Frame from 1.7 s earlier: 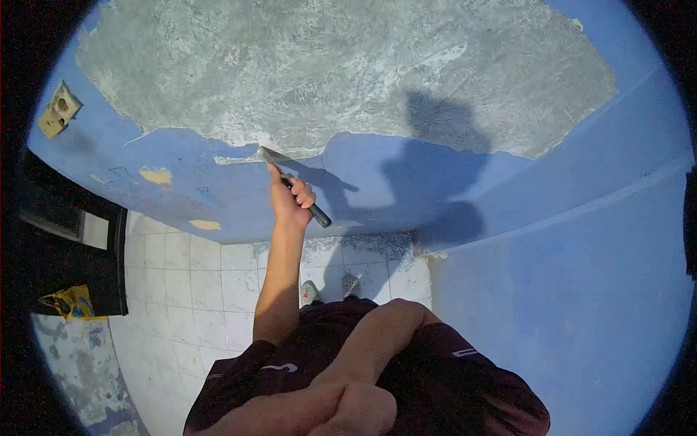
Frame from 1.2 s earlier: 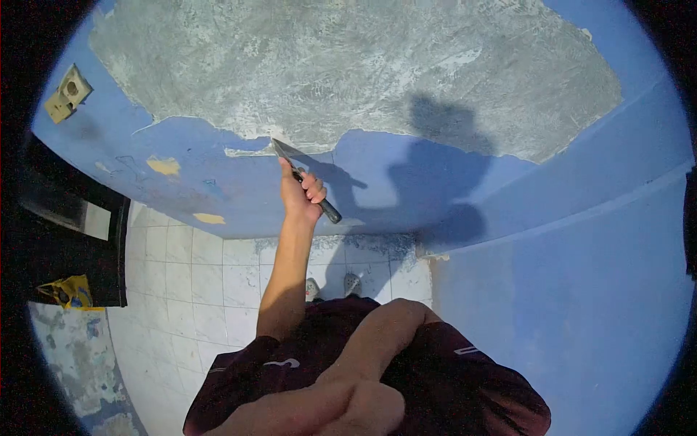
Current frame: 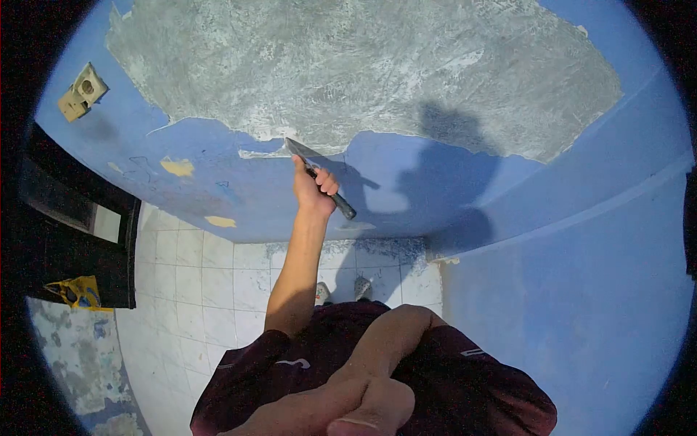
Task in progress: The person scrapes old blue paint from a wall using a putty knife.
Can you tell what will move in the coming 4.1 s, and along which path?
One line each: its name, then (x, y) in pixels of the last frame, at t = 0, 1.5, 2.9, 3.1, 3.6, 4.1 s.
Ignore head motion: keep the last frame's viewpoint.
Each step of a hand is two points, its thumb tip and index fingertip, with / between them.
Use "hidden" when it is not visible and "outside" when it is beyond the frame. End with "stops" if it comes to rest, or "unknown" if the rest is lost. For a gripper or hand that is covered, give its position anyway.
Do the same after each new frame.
putty knife with black handle: (317, 179) (333, 174) (319, 179) (318, 180) (323, 185) (330, 182)
left hand: (291, 158)/(313, 173) (305, 157)/(324, 166) (294, 163)/(312, 174) (295, 162)/(311, 172) (302, 164)/(314, 175) (308, 164)/(322, 176)
right hand: (363, 409)/outside outside (207, 297)/(206, 255) (259, 320)/(246, 269) outside (306, 409)/(297, 419)

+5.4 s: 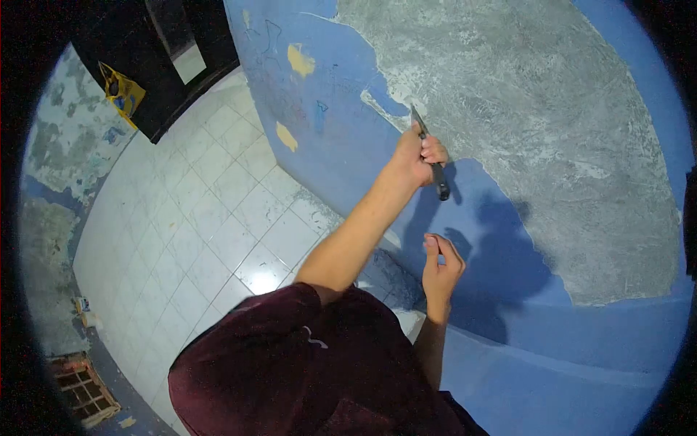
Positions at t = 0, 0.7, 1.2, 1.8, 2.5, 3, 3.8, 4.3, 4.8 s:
putty knife with black handle: (428, 150) (434, 152) (431, 151) (428, 151) (432, 160) (431, 156) (416, 173) (398, 203) (398, 204)
left hand: (416, 123)/(423, 142) (428, 124)/(423, 139) (415, 123)/(423, 139) (410, 122)/(421, 138) (419, 128)/(427, 146) (410, 125)/(422, 141) (405, 145)/(418, 165) (395, 199)/(395, 181) (366, 249)/(360, 236)
right hand: (433, 238)/(434, 235) (410, 248)/(413, 248) (407, 255)/(410, 255) (403, 249)/(402, 247) (403, 256)/(404, 254) (398, 255)/(398, 254) (420, 234)/(423, 225) (400, 189)/(400, 185) (407, 176)/(398, 182)

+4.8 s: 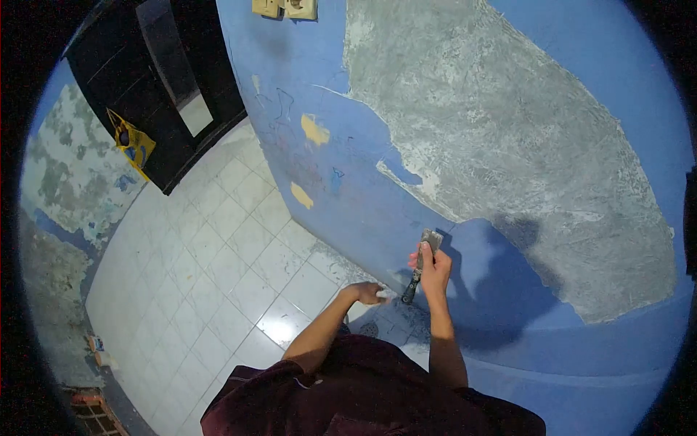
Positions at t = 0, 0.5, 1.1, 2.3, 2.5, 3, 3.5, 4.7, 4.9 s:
putty knife with black handle: (419, 267) (407, 260) (378, 153) (406, 203) (427, 229) (430, 230) (432, 232) (415, 226) (406, 229)
left hand: (390, 303)/(383, 291) (404, 248)/(415, 266) (374, 167)/(390, 178) (398, 184)/(411, 196) (422, 208)/(435, 218) (424, 206)/(440, 211) (428, 213)/(438, 219) (411, 205)/(429, 207) (402, 209)/(416, 218)
right hand: (426, 242)/(418, 247) (409, 231)/(404, 237) (367, 116)/(377, 123) (403, 168)/(410, 180) (422, 194)/(429, 204) (424, 198)/(429, 202) (425, 193)/(431, 198) (408, 197)/(415, 199) (407, 201)/(410, 207)

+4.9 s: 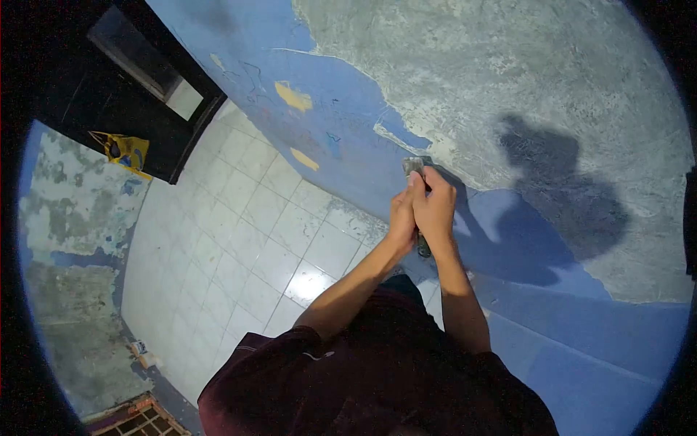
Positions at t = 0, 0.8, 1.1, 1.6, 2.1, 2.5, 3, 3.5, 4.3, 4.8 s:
putty knife with black handle: (418, 207) (385, 188) (387, 186) (384, 184) (390, 187) (400, 185) (391, 193) (375, 183) stops
left hand: (411, 181)/(429, 189) (396, 162)/(397, 182) (397, 161)/(397, 178) (397, 158)/(395, 177) (401, 159)/(400, 179) (400, 156)/(406, 182) (389, 158)/(396, 185) (387, 154)/(387, 173) stops
right hand: (416, 174)/(420, 180) (404, 155)/(397, 158) (405, 154)/(398, 164) (407, 152)/(399, 164) (408, 151)/(400, 161) (420, 187)/(420, 191) (418, 214)/(419, 214) (396, 157)/(389, 159) (398, 145)/(383, 149) (397, 145)/(384, 152)

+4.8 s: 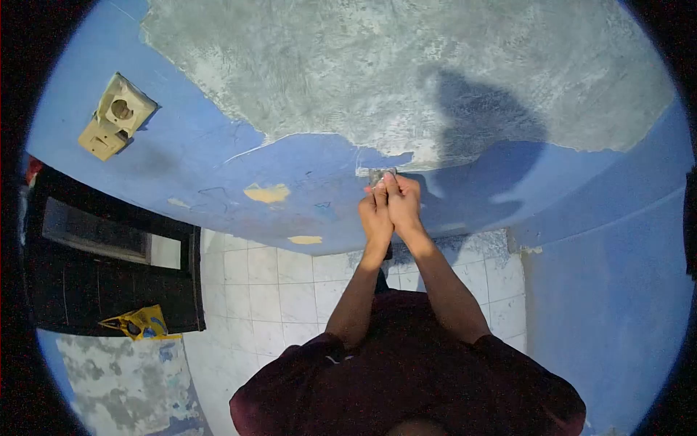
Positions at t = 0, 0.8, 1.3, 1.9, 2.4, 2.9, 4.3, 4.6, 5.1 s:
putty knife with black handle: (386, 214) (400, 217) (370, 216) (367, 215) (363, 212) (376, 209) (366, 220) (363, 218) (366, 214)
left hand: (379, 183)/(387, 199) (381, 187)/(400, 205) (364, 188)/(371, 199) (365, 186)/(371, 198) (358, 186)/(362, 195) (371, 185)/(383, 193) (363, 191)/(374, 207) (362, 190)/(365, 195) (363, 186)/(366, 197)
right hand: (384, 175)/(377, 189) (447, 215)/(447, 216) (369, 186)/(361, 188) (369, 176)/(359, 184) (366, 175)/(354, 183) (377, 177)/(370, 182) (367, 185)/(357, 192) (367, 178)/(354, 183) (366, 175)/(356, 183)

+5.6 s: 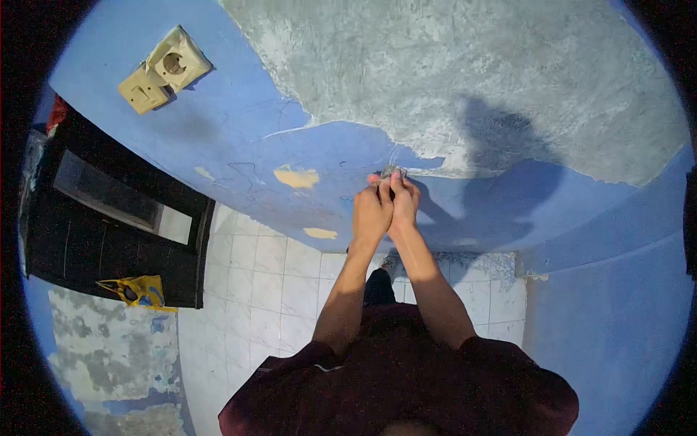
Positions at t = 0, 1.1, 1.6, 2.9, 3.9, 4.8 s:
putty knife with black handle: (386, 211) (430, 203) (406, 219) (391, 208) (415, 210) (416, 222)
left hand: (386, 180)/(386, 190) (401, 174)/(426, 189) (404, 187)/(413, 204) (388, 179)/(385, 191) (406, 182)/(418, 205) (415, 190)/(423, 210)
right hand: (396, 171)/(384, 178) (475, 218)/(469, 225) (421, 202)/(416, 199) (395, 175)/(383, 182) (446, 201)/(447, 211) (454, 217)/(451, 213)

